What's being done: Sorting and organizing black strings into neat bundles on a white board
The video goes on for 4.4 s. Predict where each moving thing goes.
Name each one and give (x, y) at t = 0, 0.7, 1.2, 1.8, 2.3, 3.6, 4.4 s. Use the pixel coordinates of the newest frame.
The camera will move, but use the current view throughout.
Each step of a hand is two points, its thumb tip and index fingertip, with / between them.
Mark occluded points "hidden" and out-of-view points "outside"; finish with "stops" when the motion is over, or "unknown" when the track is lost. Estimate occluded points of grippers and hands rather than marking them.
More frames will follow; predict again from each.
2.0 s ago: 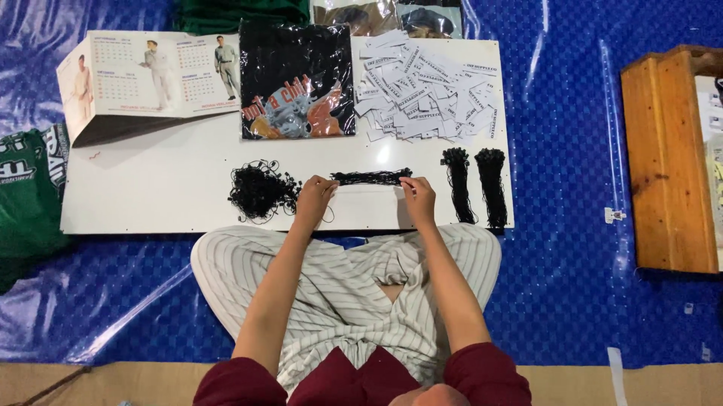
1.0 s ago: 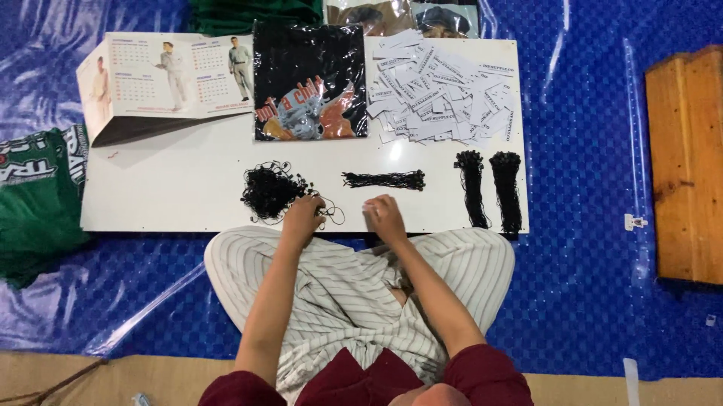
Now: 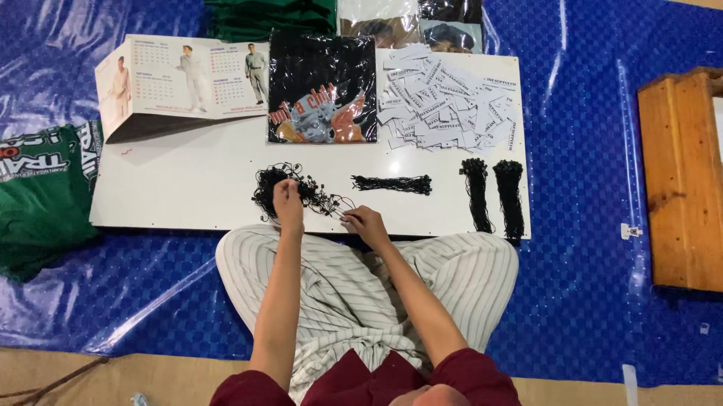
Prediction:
single black string: (341, 211) (346, 201) (344, 198) (384, 186) (391, 190) hidden hidden
left hand: (292, 183)/(293, 182) (338, 191)/(339, 191) (316, 181)/(316, 176) (345, 182)/(345, 182) (398, 196)/(397, 189) (358, 199)/(354, 194) (366, 213)/(364, 212)
right hand: (346, 215)/(345, 211) (330, 220)/(332, 208) (367, 212)/(366, 210) (416, 186)/(418, 183) (387, 204)/(388, 178) (413, 181)/(419, 178) (378, 218)/(377, 216)

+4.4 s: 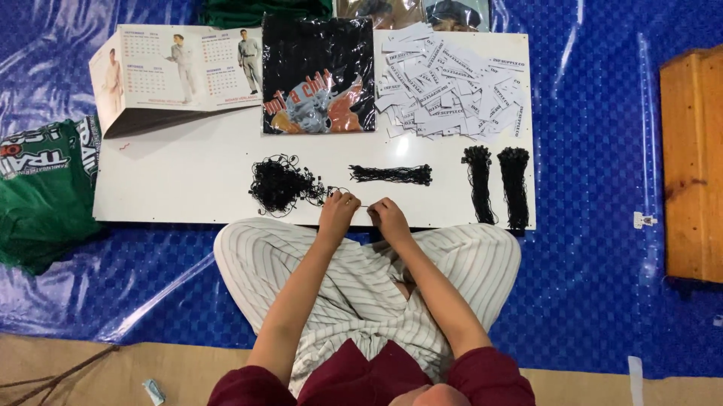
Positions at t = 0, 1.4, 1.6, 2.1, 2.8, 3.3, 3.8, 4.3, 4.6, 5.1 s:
single black string: (364, 206) (385, 194) (376, 201) (373, 204) (371, 204) (366, 202) (368, 198) (360, 200) (341, 190) (350, 187)
left hand: (359, 206)/(357, 205) (343, 199)/(336, 197) (336, 201)/(330, 199) (323, 201)/(321, 201) (321, 200)/(317, 199) (335, 203)/(332, 196) (339, 196)/(336, 195) (337, 193)/(336, 193) (321, 181)/(319, 179) (349, 181)/(352, 179)
right hand: (370, 211)/(370, 209) (421, 195)/(423, 191) (416, 203)/(415, 199) (415, 208)/(413, 204) (414, 213)/(412, 206) (390, 208)/(392, 203) (346, 196)/(346, 195) (354, 197)/(353, 197) (357, 200)/(357, 198) (346, 198)/(344, 187)

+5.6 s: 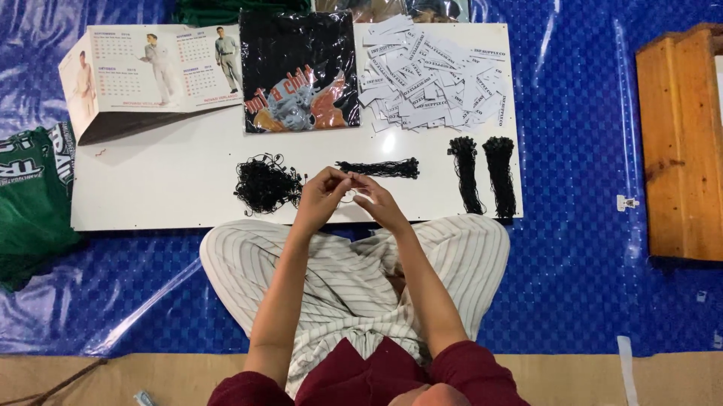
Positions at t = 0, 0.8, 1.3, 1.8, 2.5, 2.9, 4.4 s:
single black string: (348, 189) (377, 170) hidden hidden hidden hidden hidden
left hand: (349, 181)/(349, 178) (363, 167)/(364, 160) (348, 167)/(350, 163) (330, 181)/(328, 173) (343, 180)/(343, 176) (350, 170)/(349, 167) (363, 180)/(362, 177)
right hand: (352, 197)/(351, 175) (396, 175)/(391, 173) (404, 163)/(401, 162) (400, 174)/(399, 165) (349, 217)/(351, 212) (350, 216)/(349, 211) (400, 175)/(400, 175)

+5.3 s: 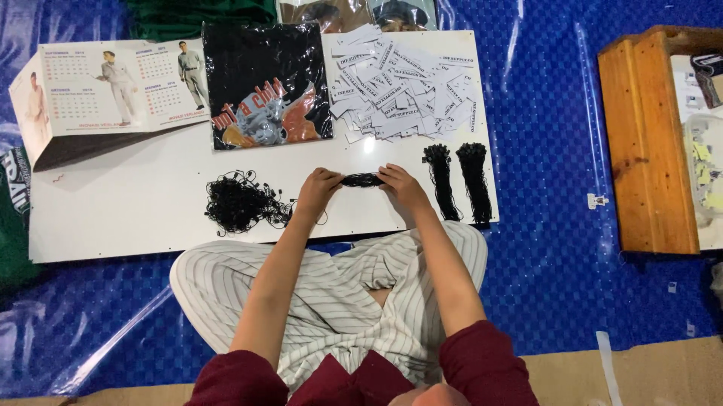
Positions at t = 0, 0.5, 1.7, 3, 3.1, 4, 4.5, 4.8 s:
single black string: hidden hidden (326, 227) (306, 221) (305, 220) (328, 234) (332, 230) (336, 217)
left hand: (342, 185)/(343, 177) (337, 182)/(338, 179) (315, 230)/(316, 230) (326, 236)/(323, 233) (327, 235)/(324, 233) (332, 239)/(330, 236) (306, 221)/(306, 218) (299, 212)/(299, 210)
right hand: (378, 184)/(377, 174) (381, 181)/(377, 175) (335, 237)/(337, 236) (414, 206)/(412, 207) (404, 205)/(402, 210) (339, 239)/(341, 241) (358, 246)/(356, 240) (373, 225)/(370, 221)

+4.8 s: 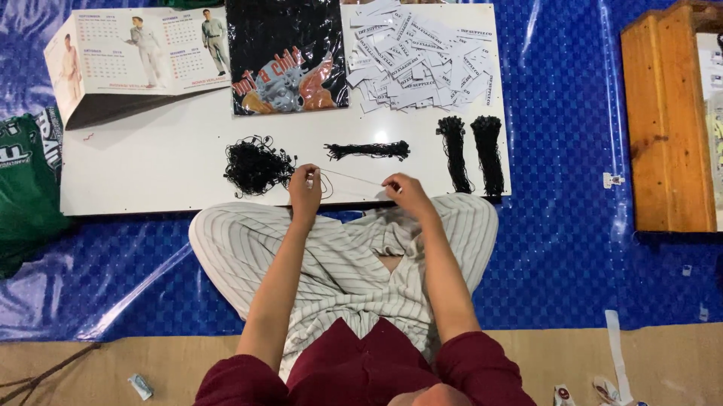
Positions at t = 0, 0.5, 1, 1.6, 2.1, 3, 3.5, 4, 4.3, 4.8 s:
single black string: (351, 177) (370, 152) hidden hidden hidden hidden hidden hidden hidden hidden
single black string: hidden hidden (328, 186) (329, 185) (373, 200) (377, 166) (379, 164) (375, 156) (372, 150) hidden
left hand: (316, 171)/(317, 168) (336, 153)/(335, 151) (320, 171)/(313, 164) (325, 202)/(326, 203) (382, 197)/(380, 192) (347, 170)/(346, 166) (343, 169)/(341, 166) (341, 157)/(337, 153) (337, 153)/(333, 148) (307, 165)/(301, 160)
right hand: (387, 187)/(383, 183) (404, 148)/(403, 143) (412, 154)/(413, 147) (368, 196)/(367, 189) (367, 205)/(363, 191) (417, 160)/(414, 154) (414, 159)/(414, 156) (413, 155)/(414, 153) (405, 145)/(406, 145) (400, 154)/(401, 153)

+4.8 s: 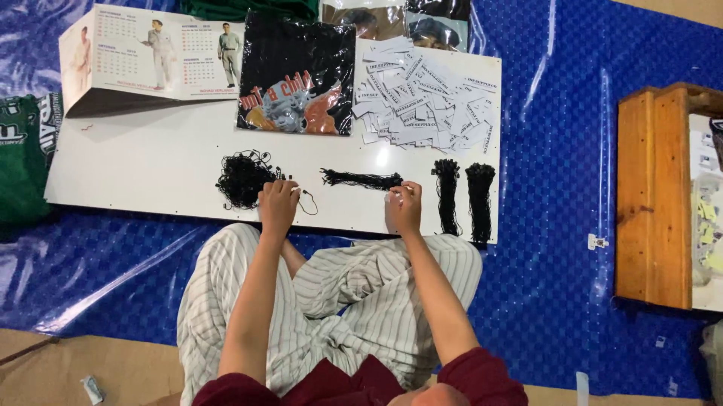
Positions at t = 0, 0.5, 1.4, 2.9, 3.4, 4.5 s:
single black string: (308, 203) (313, 210) (329, 213) (363, 182) hidden hidden
left hand: (299, 190)/(294, 185) (310, 202)/(303, 199) (358, 234)/(356, 228) (330, 178)/(333, 172) (306, 176)/(294, 163) (320, 196)/(318, 194)
right hand: (392, 192)/(393, 192) (392, 200)/(391, 200) (351, 236)/(349, 232) (395, 180)/(398, 176) (398, 182)/(407, 182) (391, 197)/(395, 195)

